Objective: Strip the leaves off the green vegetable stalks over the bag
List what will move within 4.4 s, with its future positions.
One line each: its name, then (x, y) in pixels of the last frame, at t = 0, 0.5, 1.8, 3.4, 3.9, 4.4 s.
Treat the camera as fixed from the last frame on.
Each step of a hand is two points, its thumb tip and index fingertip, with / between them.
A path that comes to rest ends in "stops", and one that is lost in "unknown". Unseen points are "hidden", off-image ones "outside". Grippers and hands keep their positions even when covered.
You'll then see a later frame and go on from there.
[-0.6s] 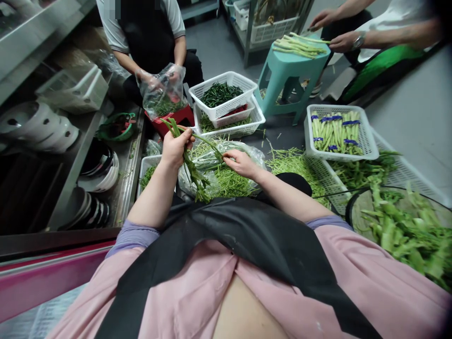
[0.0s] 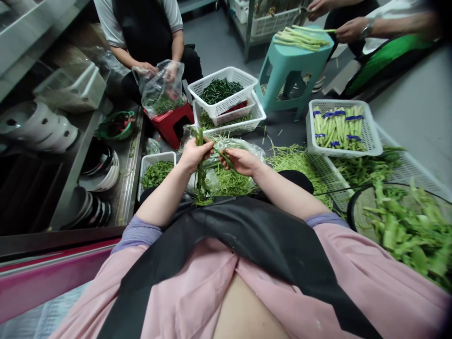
bunch of leafy green stalks: (201, 166) (197, 163) (204, 161) (181, 157) (180, 158) (178, 154)
left hand: (217, 142)/(209, 146) (205, 131)/(199, 137) (220, 134)/(220, 145) (184, 118)/(184, 128) (181, 121)/(182, 131) (175, 123)/(178, 132)
right hand: (225, 152)/(224, 154) (227, 156)/(230, 158) (225, 159)/(225, 160) (232, 157)/(232, 158) (239, 149)/(236, 150) (235, 158)/(236, 157)

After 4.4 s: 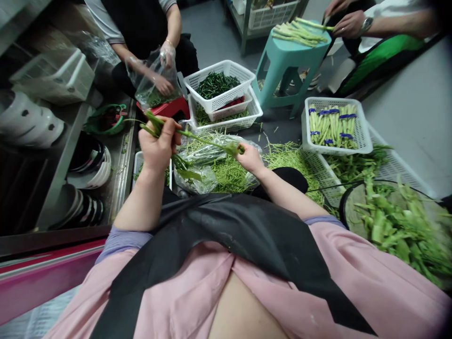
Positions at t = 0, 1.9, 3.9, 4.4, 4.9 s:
bunch of leafy green stalks: (174, 151) (163, 145) (205, 162) (209, 170) (208, 166)
left hand: (171, 117)/(174, 127) (156, 101)/(159, 118) (224, 143)/(216, 149) (225, 150)/(222, 153) (226, 156)/(222, 157)
right hand: (232, 155)/(233, 153) (228, 172)/(233, 168) (223, 151)/(225, 154) (224, 154)/(229, 158) (245, 153)/(250, 156)

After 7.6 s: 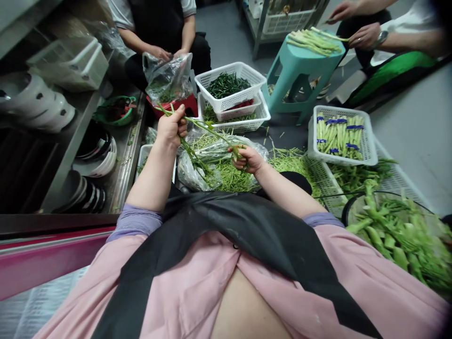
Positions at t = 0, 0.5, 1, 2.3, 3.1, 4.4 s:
bunch of leafy green stalks: (184, 139) (183, 138) (193, 147) (207, 154) (220, 160) (224, 144)
left hand: (188, 100)/(181, 116) (191, 98)/(184, 111) (209, 115)/(196, 123) (231, 136)/(220, 138) (240, 156)/(231, 156) (239, 126)/(232, 136)
right hand: (233, 152)/(229, 152) (240, 168)/(240, 167) unknown

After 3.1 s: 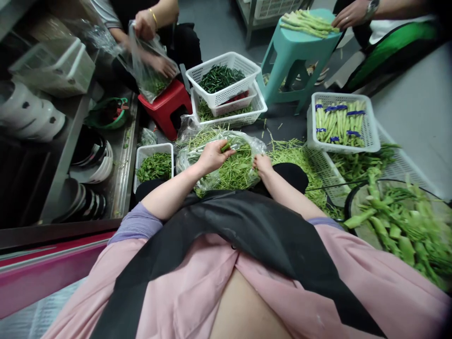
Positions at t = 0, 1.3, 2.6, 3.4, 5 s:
bunch of leafy green stalks: (216, 158) (218, 141) (186, 109) (178, 113) (194, 135)
left hand: (237, 152)/(227, 154) (232, 122)/(226, 132) unknown
right hand: (248, 153)/(253, 156) (227, 147)/(227, 150) (232, 157)/(232, 159) (233, 157)/(229, 149) (232, 140)/(235, 148)

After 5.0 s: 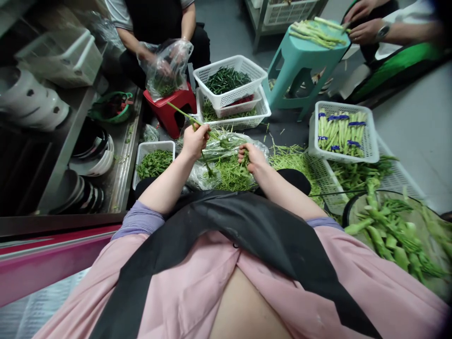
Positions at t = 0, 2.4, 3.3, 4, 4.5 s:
bunch of leafy green stalks: (200, 136) (212, 156) (216, 138) (207, 124) (206, 121)
left hand: (211, 123)/(209, 130) (231, 145)/(224, 142) (227, 133)/(218, 140) (217, 120)/(210, 125) (217, 127)/(213, 129)

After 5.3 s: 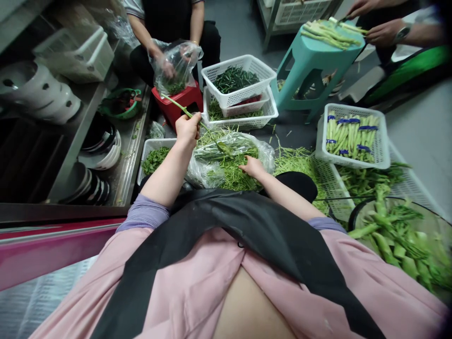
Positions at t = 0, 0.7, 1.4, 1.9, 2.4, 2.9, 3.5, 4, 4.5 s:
single leafy green stalk: hidden (228, 147) (237, 151) (238, 149) (240, 152) (237, 148) (240, 144) (242, 157) (232, 147)
left hand: (202, 109)/(195, 116) (229, 137)/(218, 144) (232, 161)/(224, 160) (231, 151)/(234, 145) (237, 128)/(229, 133) (227, 129)/(223, 128) (241, 133)/(236, 134) (244, 138)/(234, 138) (229, 137)/(223, 141)
right hand: (240, 166)/(243, 159) (230, 156)/(231, 158) (248, 144)/(243, 147) (249, 150)/(246, 155) (247, 159)/(245, 162) unknown

